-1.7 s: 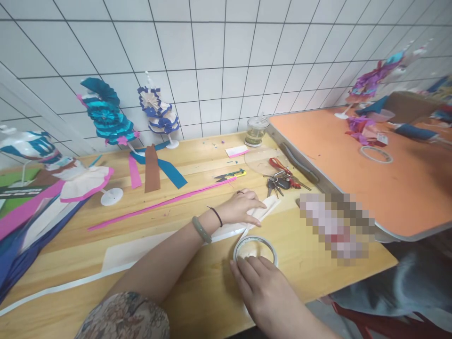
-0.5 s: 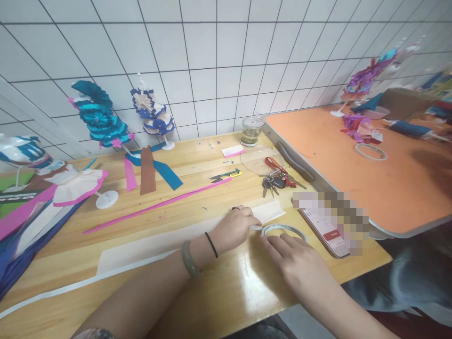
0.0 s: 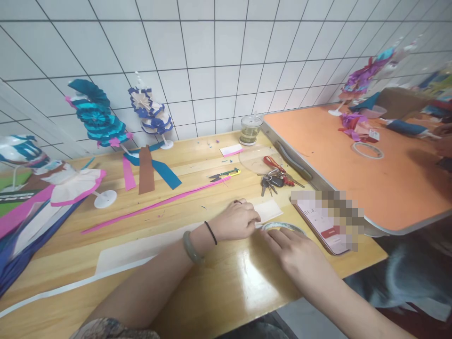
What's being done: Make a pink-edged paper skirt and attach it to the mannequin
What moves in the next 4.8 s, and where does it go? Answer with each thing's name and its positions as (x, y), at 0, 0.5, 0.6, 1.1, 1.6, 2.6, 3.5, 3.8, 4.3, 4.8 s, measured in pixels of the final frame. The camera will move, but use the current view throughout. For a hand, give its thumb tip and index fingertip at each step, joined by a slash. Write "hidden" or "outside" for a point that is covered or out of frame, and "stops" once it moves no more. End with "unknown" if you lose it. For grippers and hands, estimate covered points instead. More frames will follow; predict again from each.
roll of double-sided tape: (282, 234) (294, 230) hidden hidden hidden (322, 229) (318, 230) stops
white tape backing strip: (113, 270) (115, 271) (115, 270) (118, 270) (124, 268) (138, 264) (140, 261) stops
left hand: (254, 223)/(260, 225) (259, 226)/(258, 228) (259, 226)/(258, 228) (260, 225)/(258, 225) (262, 220)/(263, 224) (282, 216)/(277, 212) (287, 212)/(281, 206) (287, 211)/(282, 202) (279, 203)/(281, 199) (279, 213)/(278, 214)
right hand: (271, 241)/(262, 235) (279, 230)/(274, 230) (284, 227)/(277, 223) (301, 216)/(309, 216) (302, 220)/(305, 227) (296, 220)/(302, 221) (292, 220)/(298, 220) (293, 218)/(303, 221) (292, 220)/(301, 222) (292, 219)/(300, 220)

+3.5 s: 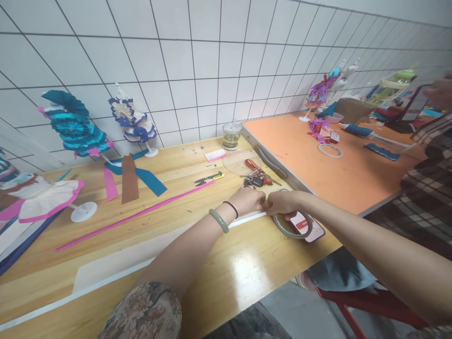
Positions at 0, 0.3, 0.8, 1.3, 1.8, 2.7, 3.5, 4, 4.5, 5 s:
wide cream paper strip: (166, 244) (167, 244) (167, 243) (167, 243) (168, 242) (176, 241) (181, 239) (181, 237) (191, 233) (191, 233)
white tape backing strip: (124, 273) (126, 272) (126, 273) (126, 274) (128, 272) (140, 267) (142, 267) (144, 265) (140, 267) (150, 266)
left hand: (267, 209)/(262, 205) (266, 208)/(263, 200) (259, 202)/(261, 198) (260, 211)/(259, 212) (257, 209)/(260, 211) (215, 242)/(224, 234) (251, 224)/(256, 221) (260, 221)/(263, 218) (230, 275)/(218, 243) (134, 310)/(119, 283)

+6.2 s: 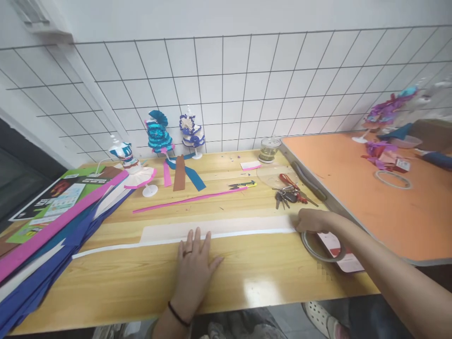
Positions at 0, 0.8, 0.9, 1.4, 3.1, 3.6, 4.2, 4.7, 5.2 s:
wide cream paper strip: (219, 226) (219, 226) (219, 226) (225, 227) (227, 227) (232, 231) (222, 234) (235, 233) (225, 234)
white tape backing strip: (184, 239) (188, 239) (188, 238) (187, 239) (213, 235) (217, 240) (206, 246) (160, 251) (164, 270)
left hand: (215, 256)/(207, 233) (229, 255)/(223, 236) (235, 259)/(230, 237) (238, 260)/(234, 237) (126, 245)/(122, 254) (121, 243)/(114, 253) (149, 252)/(154, 255) (165, 257)/(170, 254) (146, 262)/(150, 255)
right hand: (295, 228)/(296, 225) (301, 232)/(309, 232) (301, 231)/(310, 230) (304, 228)/(316, 232) unknown

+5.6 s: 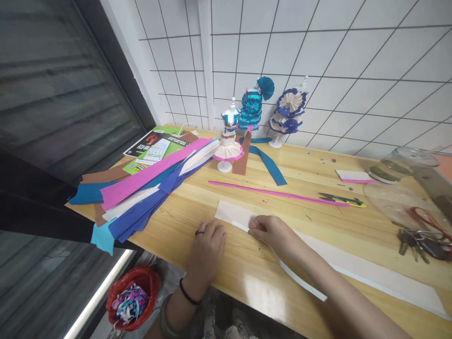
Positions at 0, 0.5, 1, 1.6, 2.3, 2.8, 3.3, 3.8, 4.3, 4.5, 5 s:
wide cream paper strip: (321, 250) (323, 250) (332, 254) (316, 245) (310, 245) (309, 242) (312, 247) stops
narrow pink paper strip: (274, 193) (274, 193) (274, 193) (274, 193) (274, 193) (274, 193) (274, 192) (287, 196) (314, 231) (300, 234) (286, 229)
white tape backing strip: (288, 270) (295, 274) (317, 288) (361, 305) (404, 322) (358, 291) stops
left hand: (224, 234)/(227, 229) (226, 234)/(229, 229) (226, 235)/(230, 229) (228, 235)/(231, 232) (255, 246)/(258, 244) (240, 214)/(242, 209) (240, 189)/(243, 185) (263, 194)/(271, 185) (268, 200)/(282, 196) (260, 209)/(276, 202) (233, 229)/(241, 213)
right hand: (252, 231)/(256, 236) (266, 234)/(269, 241) (287, 244)/(289, 250) (323, 259)/(326, 264) (361, 278)/(359, 278) (370, 251)/(367, 246) (303, 201)/(297, 200) (318, 204)/(308, 203) (324, 221)/(308, 213) (285, 228)/(277, 230) (304, 247)/(311, 255)

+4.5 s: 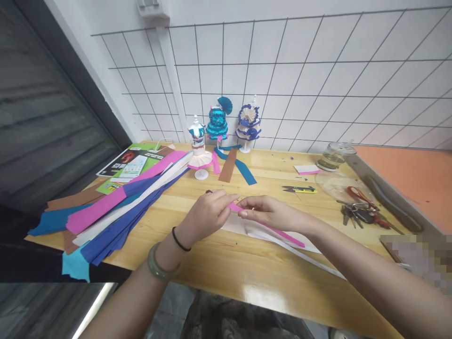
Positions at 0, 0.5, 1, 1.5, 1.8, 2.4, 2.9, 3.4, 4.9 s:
wide cream paper strip: (272, 233) (272, 233) (272, 233) (272, 233) (272, 233) (273, 242) (275, 234) (269, 232) (273, 235)
narrow pink paper strip: (258, 219) (245, 217) (254, 282) (242, 275) (237, 288) (241, 286) (259, 263) (302, 239) (232, 274)
left hand: (227, 205)/(239, 197) (204, 226)/(212, 211) (194, 228)/(207, 218) (198, 238)/(212, 227) (183, 232)/(190, 219) (193, 229)/(196, 218) (202, 212)/(207, 199) (204, 211)/(208, 200) (200, 238)/(199, 243)
right hand: (242, 215)/(240, 220) (254, 226)/(264, 233) (279, 296)/(267, 272) (218, 251)/(225, 269) (217, 267)/(226, 286) (222, 275)/(230, 292) (246, 257)/(256, 273) (291, 227)/(303, 244) (296, 241)/(283, 230)

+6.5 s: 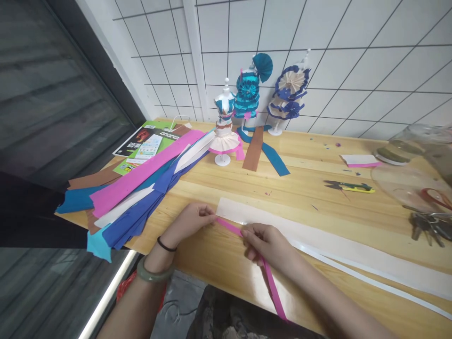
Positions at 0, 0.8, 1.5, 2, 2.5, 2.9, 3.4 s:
narrow pink paper strip: (266, 264) (275, 264) (276, 265) (278, 266) (279, 268) stops
left hand: (218, 217)/(215, 221) (220, 213)/(215, 217) (220, 212)/(215, 216) (220, 212)/(214, 216) (220, 212)/(213, 214) (216, 207)/(210, 207) (235, 229)/(238, 223)
right hand: (243, 231)/(250, 247) (251, 223)/(255, 239) stops

